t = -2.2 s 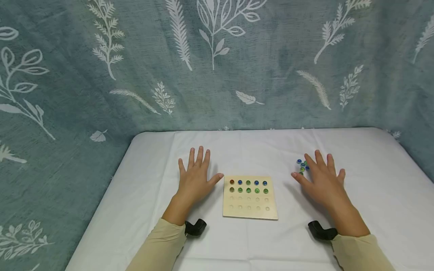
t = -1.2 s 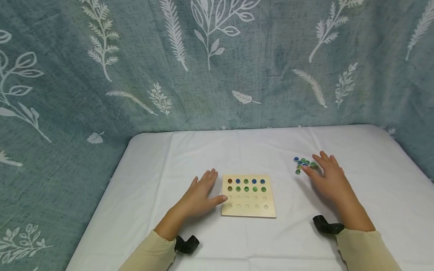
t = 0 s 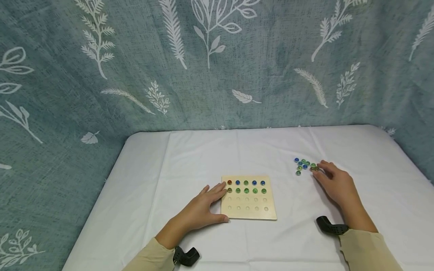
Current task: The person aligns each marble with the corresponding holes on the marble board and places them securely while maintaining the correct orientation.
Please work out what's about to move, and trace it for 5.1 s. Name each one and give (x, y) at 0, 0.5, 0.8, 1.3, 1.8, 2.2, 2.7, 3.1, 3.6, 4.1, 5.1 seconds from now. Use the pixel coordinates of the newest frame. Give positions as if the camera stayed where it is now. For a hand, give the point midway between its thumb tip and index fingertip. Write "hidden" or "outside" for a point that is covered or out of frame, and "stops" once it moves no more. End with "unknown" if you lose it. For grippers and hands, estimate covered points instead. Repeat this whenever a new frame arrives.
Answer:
amber glass marble: (316, 169) (315, 170) (314, 170) (314, 170) (286, 176) (269, 195) (266, 199) stops
right hand: (317, 165) (316, 169) (315, 169) (316, 168) (287, 176) (272, 194) (268, 197) (267, 198) (267, 197) (268, 195) (316, 159)

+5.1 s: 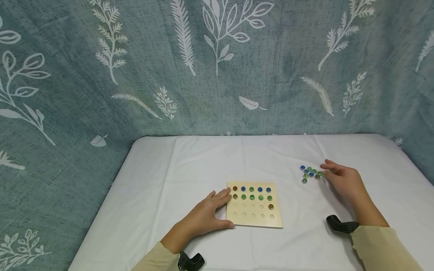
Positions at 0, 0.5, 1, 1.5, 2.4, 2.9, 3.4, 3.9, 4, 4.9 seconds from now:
green glass marble: (320, 173) (320, 173) (320, 174) (319, 175) (308, 178) (276, 192) (264, 202) (263, 205) stops
right hand: (322, 166) (320, 170) (319, 171) (320, 172) (309, 177) (277, 191) (266, 202) (264, 204) (264, 204) (267, 200)

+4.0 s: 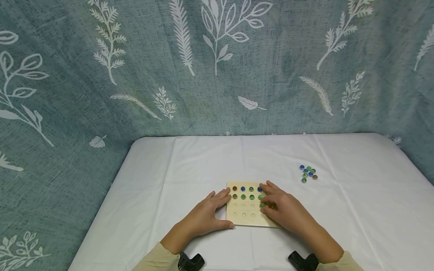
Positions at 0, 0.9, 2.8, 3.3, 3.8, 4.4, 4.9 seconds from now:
right hand: (264, 204) (267, 200) (314, 166) (314, 166) (314, 167) (314, 166) (311, 162)

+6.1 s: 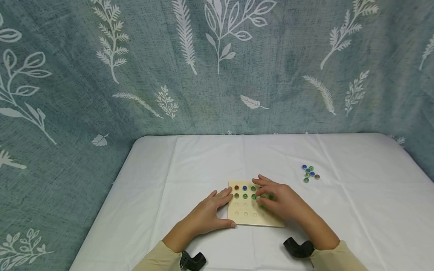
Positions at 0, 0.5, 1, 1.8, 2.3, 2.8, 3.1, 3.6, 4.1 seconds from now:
right hand: (260, 196) (256, 202) (256, 204) (256, 204) (256, 204) (265, 191) (286, 176) (316, 169) (319, 172)

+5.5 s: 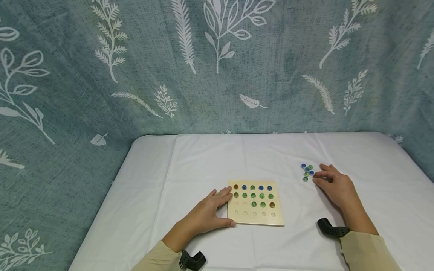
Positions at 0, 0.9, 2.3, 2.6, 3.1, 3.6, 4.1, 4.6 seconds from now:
amber glass marble: (315, 176) (311, 173) (247, 201) stops
right hand: (314, 174) (311, 170) (249, 202) (248, 202) unknown

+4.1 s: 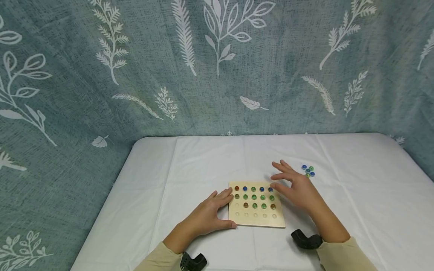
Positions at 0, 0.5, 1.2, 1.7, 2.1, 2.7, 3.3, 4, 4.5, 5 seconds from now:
blue glass marble: (312, 174) (312, 174) (312, 174) (313, 173) (313, 174) (312, 174) (313, 175) (314, 177) (312, 173) (281, 176)
right hand: (273, 180) (311, 164) (314, 168) (313, 171) (313, 173) (313, 174) (314, 174) (315, 175) (313, 172) (282, 175)

